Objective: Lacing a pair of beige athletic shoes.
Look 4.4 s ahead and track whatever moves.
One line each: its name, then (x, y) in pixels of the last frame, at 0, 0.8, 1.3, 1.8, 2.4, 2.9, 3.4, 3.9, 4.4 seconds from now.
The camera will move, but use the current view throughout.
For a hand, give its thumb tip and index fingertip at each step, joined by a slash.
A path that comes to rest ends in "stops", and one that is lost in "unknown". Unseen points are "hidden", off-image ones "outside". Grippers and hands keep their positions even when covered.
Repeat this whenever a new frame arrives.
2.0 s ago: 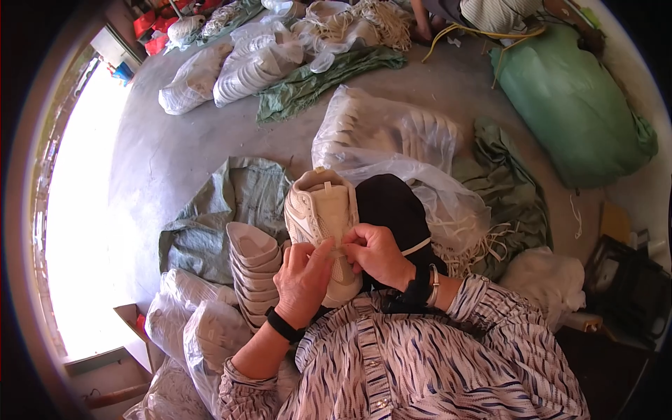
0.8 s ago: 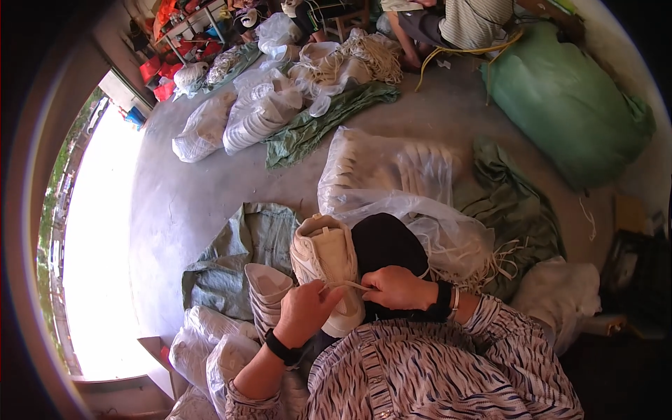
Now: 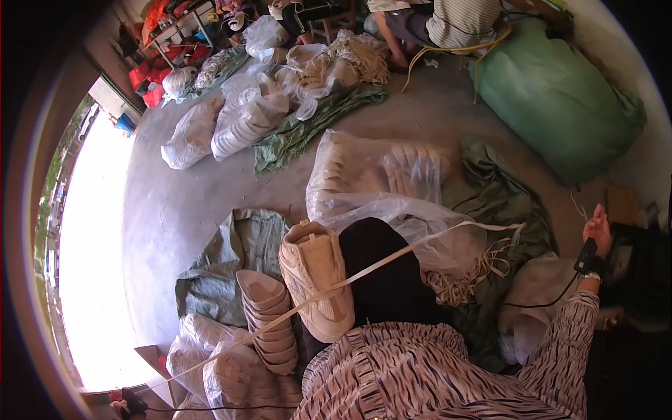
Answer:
flat beige shoelace: (328, 291) (319, 303) (327, 299) (324, 291) (351, 291) (348, 295) (343, 297) (339, 290) (336, 291)
left hand: (117, 372)/(119, 377) outside (161, 417)/(163, 414) (246, 272)/(259, 277) (341, 277)/(339, 273) (340, 277)/(335, 277) (337, 281)/(335, 279) (302, 252)/(311, 262) (330, 275)/(333, 273)
right hand: (601, 214)/(596, 204) (463, 220)/(463, 231) (498, 218)/(500, 213) (439, 229)/(433, 228) (357, 289)/(360, 292) (354, 282)/(356, 286) (342, 286)/(343, 292) (342, 283)/(338, 272) (347, 291)/(340, 281)

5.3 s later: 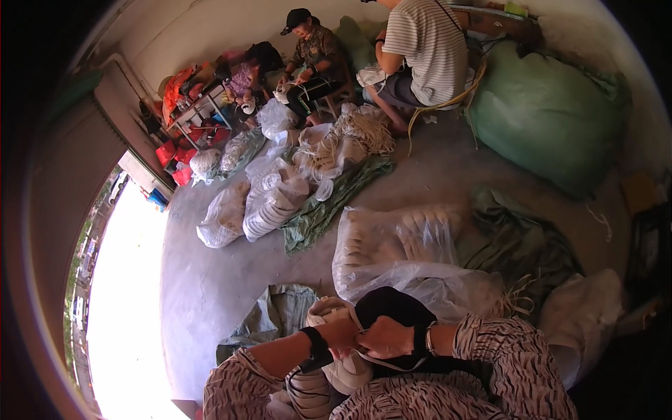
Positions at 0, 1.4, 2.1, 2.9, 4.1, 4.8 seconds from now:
flat beige shoelace: (362, 354) (363, 350) (358, 349) (349, 337) hidden (352, 315)
left hand: (364, 346)/(351, 353) (343, 323)/(346, 330) (339, 358)/(346, 364) (345, 354)/(344, 360) (350, 341)/(348, 331) (349, 342)/(348, 330)
right hand: (368, 351)/(365, 341) (358, 327)/(364, 333) (368, 327)/(372, 334) (343, 326)/(349, 337) (357, 342)/(357, 337) (348, 306)/(349, 301)

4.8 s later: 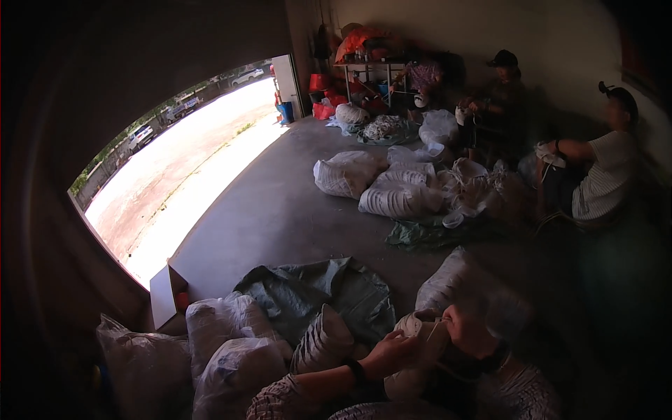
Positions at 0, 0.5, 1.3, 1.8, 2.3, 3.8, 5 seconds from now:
flat beige shoelace: (435, 336) (436, 324) (444, 343) (469, 339) (500, 332) (425, 360) (434, 360)
left hand: (410, 355)/(417, 345) (430, 335)/(433, 336) (421, 376)/(424, 334) (416, 374)/(422, 340) (458, 344)/(459, 351) (407, 366)/(414, 360) (417, 372)/(424, 364)
right hand: (442, 327)/(444, 324) (451, 320)/(440, 323) (466, 298)/(456, 302) unknown

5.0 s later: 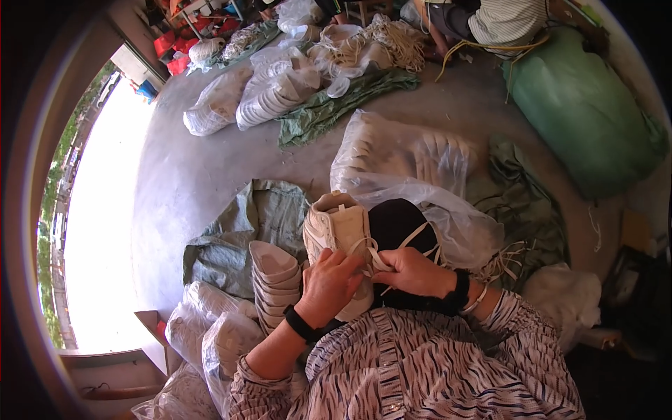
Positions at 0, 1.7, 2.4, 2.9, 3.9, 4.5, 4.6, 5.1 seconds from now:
flat beige shoelace: (370, 255) (345, 227) (363, 236) (358, 243) (337, 214) (350, 233) (350, 233) (356, 240)
left hand: (358, 277)/(360, 264) (341, 272)/(340, 272) (341, 290)/(340, 277) (345, 296)/(344, 282) (363, 294)/(365, 285) (352, 301)/(359, 293) (353, 301)/(359, 294) (342, 279)/(343, 272)
right hand: (375, 274)/(381, 273) (337, 247)/(348, 244) (366, 259)/(372, 256) (369, 264)/(374, 259) (338, 192)/(356, 198) (352, 276)/(354, 263) (354, 275)/(356, 264) (367, 261)/(367, 258)

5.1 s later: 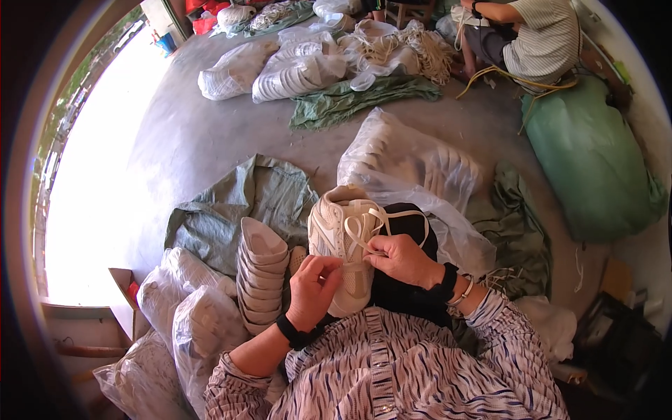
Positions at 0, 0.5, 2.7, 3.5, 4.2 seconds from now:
flat beige shoelace: (360, 236) (355, 242) (326, 265) (345, 259) (353, 261)
left hand: (339, 273)/(341, 266) (336, 282)/(344, 269) (141, 292)/(151, 290) (329, 262)/(326, 269) (332, 257)/(329, 260)
right hand: (367, 259)/(368, 256) (372, 268)/(376, 259) (507, 262)/(504, 266) (390, 247)/(384, 240) (379, 255)/(382, 254)

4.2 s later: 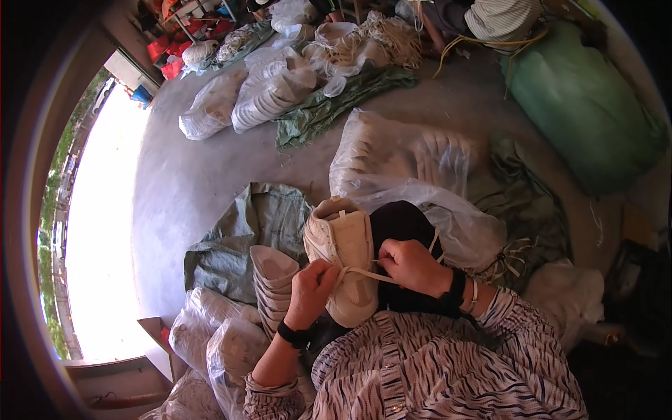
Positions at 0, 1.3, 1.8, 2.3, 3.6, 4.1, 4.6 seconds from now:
flat beige shoelace: (356, 270) (360, 275) (361, 275) (351, 276) (368, 262) (360, 259) (356, 258)
left hand: (335, 270)/(333, 273) (336, 256)/(330, 257) (359, 247)/(357, 246) (323, 222)/(331, 227) (342, 268)/(347, 261) (328, 251)/(325, 244) (328, 280)/(317, 274)
right hand: (380, 259)/(384, 257) (378, 263)/(370, 254) (371, 257)/(370, 255) (372, 264)/(370, 254) (379, 281)/(378, 280) (406, 227)/(406, 234) (422, 238)/(416, 236)

